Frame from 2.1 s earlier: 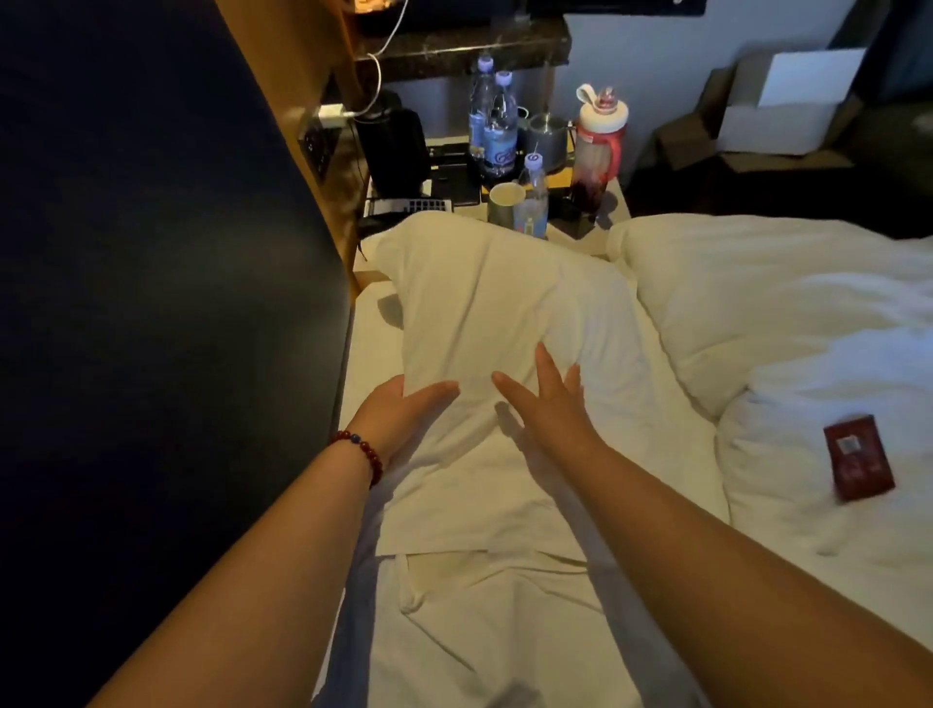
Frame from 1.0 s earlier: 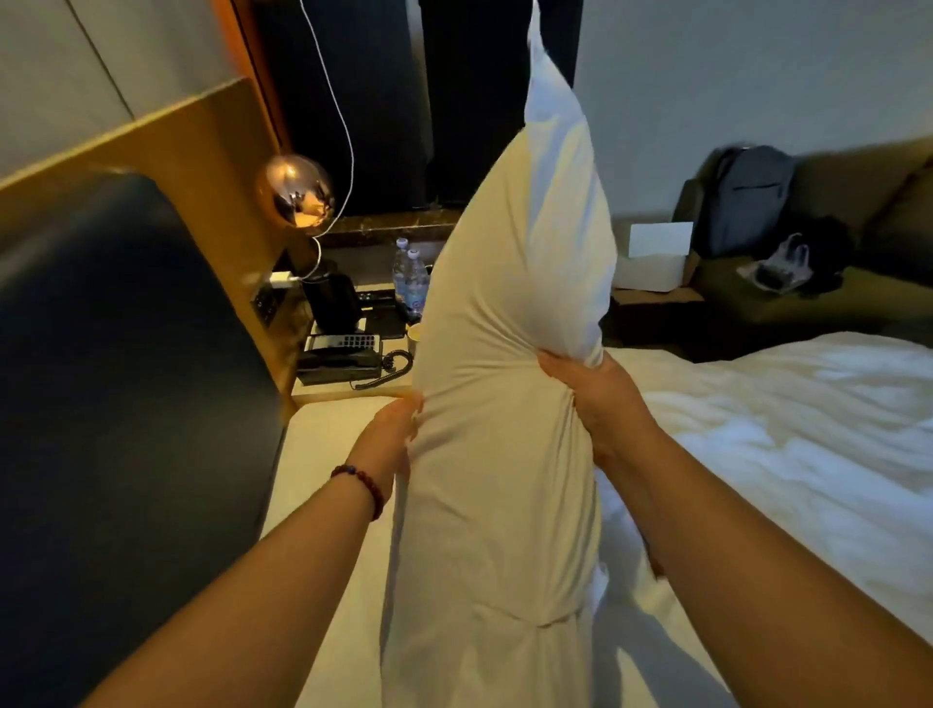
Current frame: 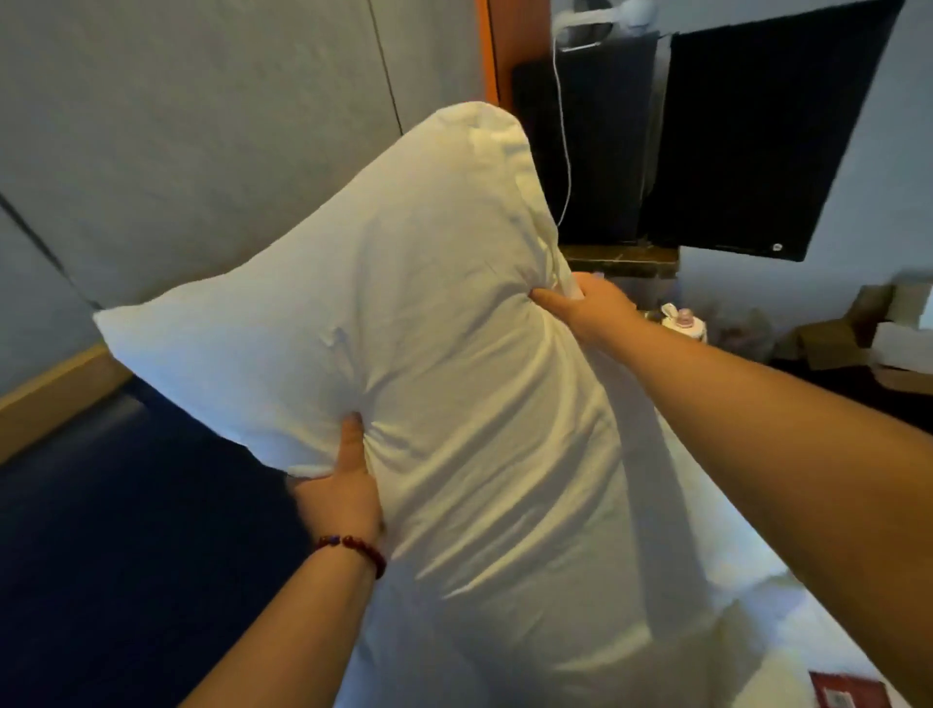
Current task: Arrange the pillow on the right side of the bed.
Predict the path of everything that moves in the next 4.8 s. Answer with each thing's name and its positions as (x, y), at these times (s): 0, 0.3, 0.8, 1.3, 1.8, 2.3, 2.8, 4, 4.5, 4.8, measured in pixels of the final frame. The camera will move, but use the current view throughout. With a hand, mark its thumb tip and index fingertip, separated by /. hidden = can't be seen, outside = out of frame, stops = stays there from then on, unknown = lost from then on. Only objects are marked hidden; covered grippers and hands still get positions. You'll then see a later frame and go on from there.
long white pillow: (488, 438) (444, 501) (442, 488) (447, 518) (450, 513) (464, 507) (456, 515) (441, 550) (434, 561) (432, 568)
left hand: (353, 414)/(320, 427) (373, 502)/(318, 543) (383, 423)/(330, 377) (402, 443)/(360, 439) (426, 464)/(396, 436) (467, 505)/(465, 460) (515, 586)/(503, 541) (445, 692)/(445, 697) (440, 705)/outside (426, 697)/(428, 703)
right hand: (532, 285)/(538, 287) (485, 377)/(496, 373) (486, 531)/(474, 471) (431, 572)/(433, 527) (449, 528)/(451, 500) (538, 577)/(578, 549) (606, 620)/(593, 645) outside outside outside

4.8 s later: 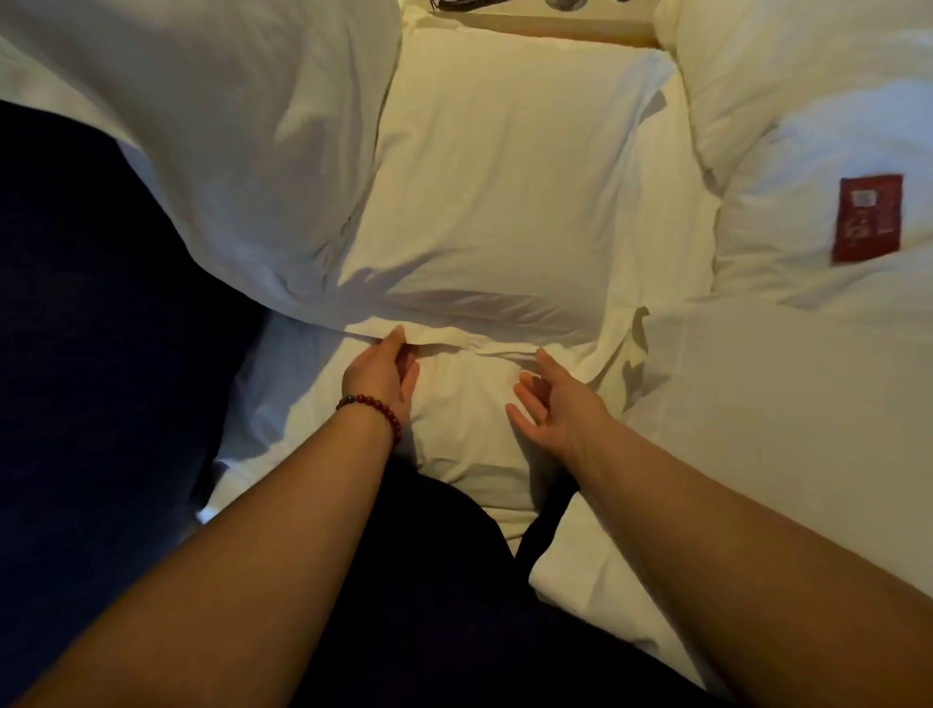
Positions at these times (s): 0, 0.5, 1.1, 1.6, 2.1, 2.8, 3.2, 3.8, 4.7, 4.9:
long white pillow: (376, 175) (373, 181) (353, 87) outside outside outside outside outside outside outside
left hand: (406, 328)/(409, 334) (366, 337)/(368, 337) (217, 171)/(188, 188) outside outside outside outside outside outside outside
right hand: (528, 349)/(522, 361) (522, 326)/(510, 352) (450, 248)/(435, 247) (136, 32)/(108, 49) outside outside outside outside outside outside

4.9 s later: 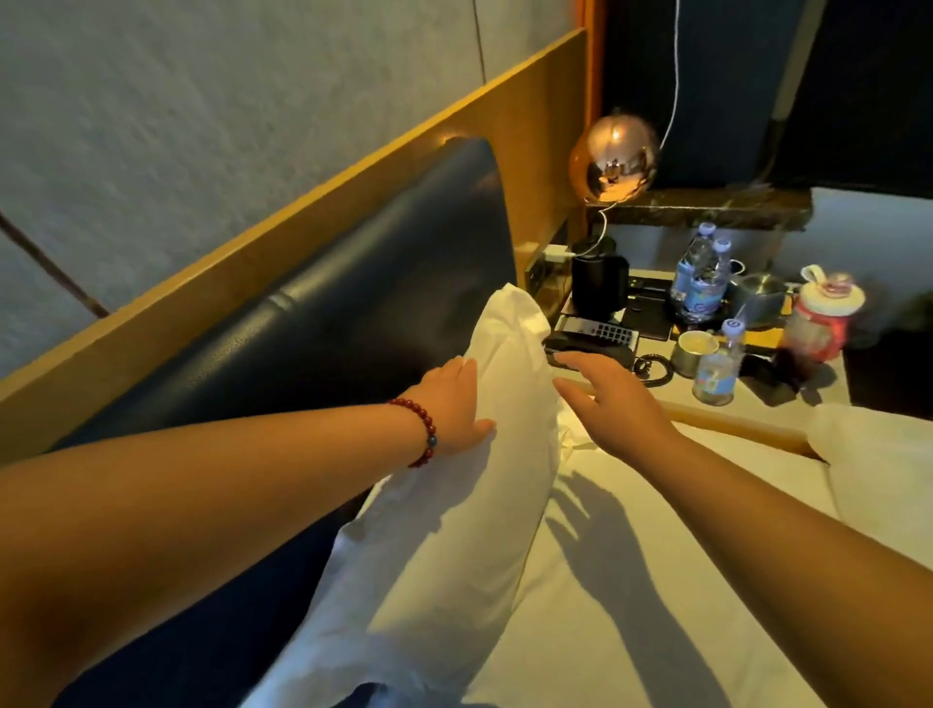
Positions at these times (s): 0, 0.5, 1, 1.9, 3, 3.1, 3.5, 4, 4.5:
long white pillow: (532, 540) (531, 511) (539, 487) (540, 495) (532, 533) (529, 532) (533, 531) (534, 532) (524, 543)
left hand: (502, 426)/(477, 381) (537, 376)/(523, 329) (536, 374)/(520, 310) (531, 360)/(504, 307) (554, 399)/(560, 368) (552, 399)/(561, 367) (550, 401)/(559, 369) (549, 401)/(557, 371) (551, 415)/(558, 378)
right hand: (554, 377)/(556, 351) (554, 325)/(557, 314) (532, 299)/(528, 310) (575, 309)/(552, 343) (610, 413)/(609, 414) (578, 420)/(584, 406) (615, 414)/(609, 428) (638, 396)/(633, 418) (594, 472)/(609, 448)

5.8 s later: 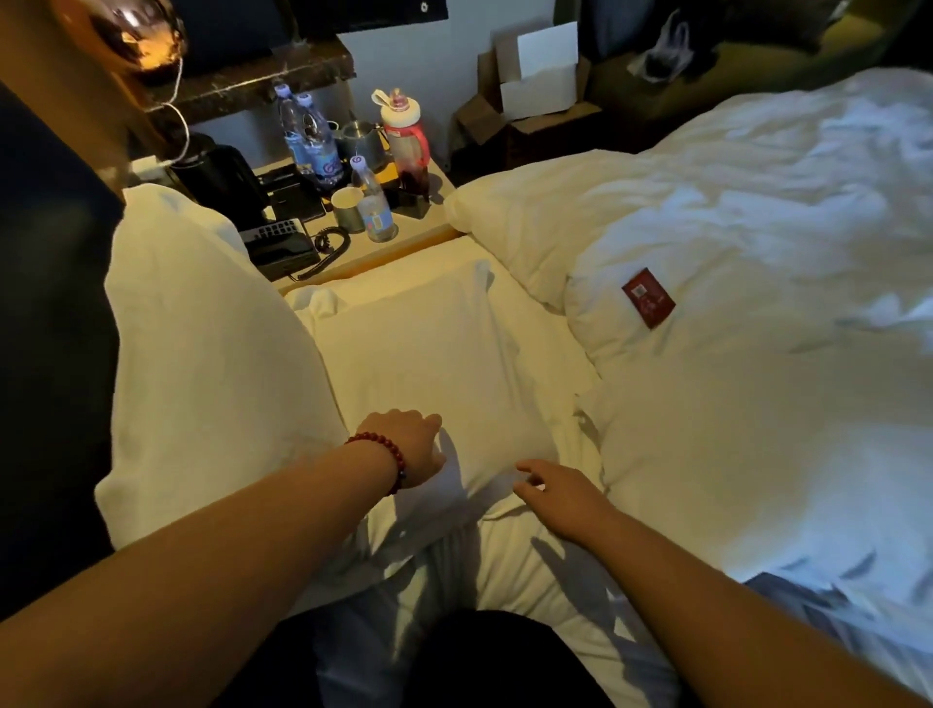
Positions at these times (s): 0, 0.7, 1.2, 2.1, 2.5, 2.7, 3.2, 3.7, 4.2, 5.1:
long white pillow: (773, 460) (773, 460) (773, 460) (773, 460) (773, 460) (773, 460) (773, 460) (773, 460) (773, 460) (869, 570)
left hand: (444, 447)/(433, 420) (703, 661)/(674, 647) outside outside outside outside/(871, 705) (872, 600)/(785, 577) (841, 497)/(774, 471) (892, 556)/(826, 624) outside
right hand: (515, 480)/(515, 465) (761, 699)/(721, 647) outside outside outside outside/(818, 541) (842, 541)/(776, 505) (911, 502)/(844, 473) (893, 419)/(827, 355) outside/(877, 428)

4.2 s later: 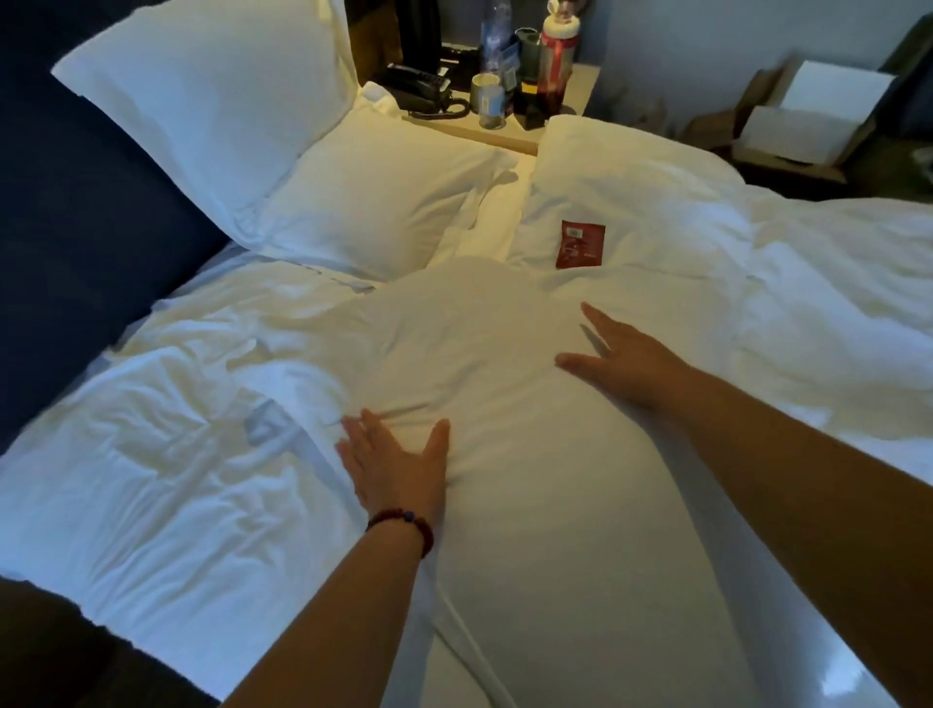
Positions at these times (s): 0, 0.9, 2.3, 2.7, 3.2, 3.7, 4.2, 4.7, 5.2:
long white pillow: (561, 504) (485, 520) (63, 337) (18, 341) (35, 370) (106, 363) (108, 333) stops
left hand: (442, 420)/(359, 408) (325, 486)/(305, 502) outside outside outside outside (164, 428)/(159, 373) (120, 516)/(131, 468) outside
right hand: (557, 356)/(586, 303) (467, 353)/(498, 305) (45, 243)/(102, 163) outside/(46, 298) (7, 366)/(60, 328) (71, 369)/(104, 337) (197, 441)/(230, 389) (232, 521)/(263, 493) outside

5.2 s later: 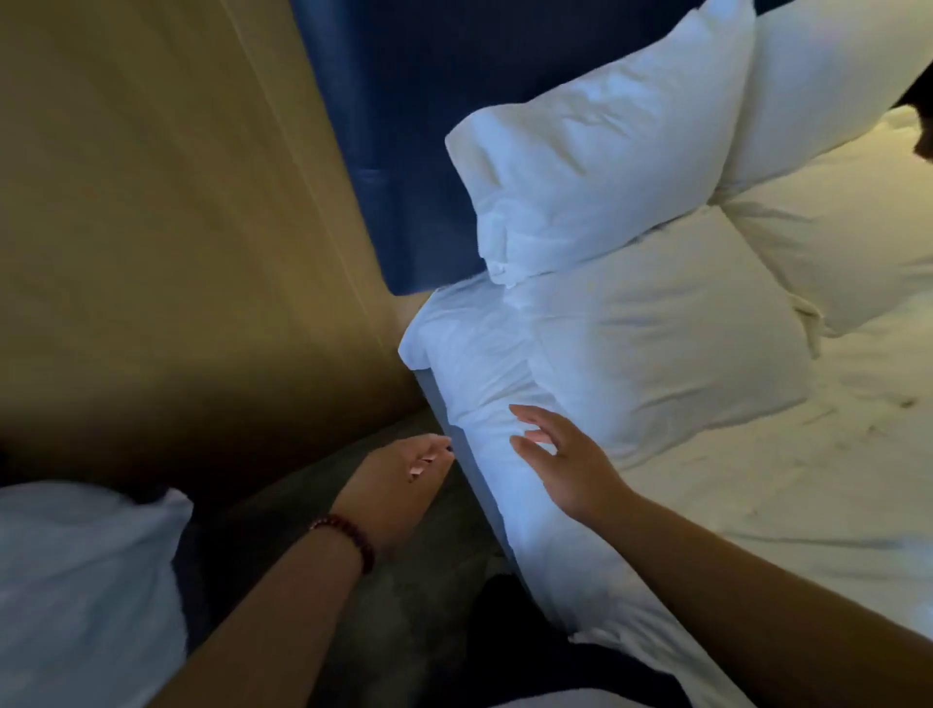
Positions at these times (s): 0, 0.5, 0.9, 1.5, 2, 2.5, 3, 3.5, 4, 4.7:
long white pillow: (620, 251) (620, 251) (620, 251) (620, 251) (620, 251) (652, 231) (651, 225) (618, 217) (574, 224) (559, 231)
left hand: (451, 456)/(452, 443) (462, 563)/(484, 563) (579, 497)/(602, 485) (720, 407)/(726, 398) (827, 319)/(825, 310) (785, 328)/(757, 287) (794, 324)/(762, 284) (758, 266)/(724, 231) (737, 232)/(715, 189) (709, 199)/(711, 147)
right hand: (511, 439)/(508, 409) (550, 559)/(549, 573) (678, 476)/(666, 484) (738, 397)/(727, 391) (805, 323)/(791, 318) (796, 323)/(798, 339) (818, 293)/(793, 305) (763, 257)/(765, 277) (713, 203)/(710, 212) (708, 158)/(704, 167)

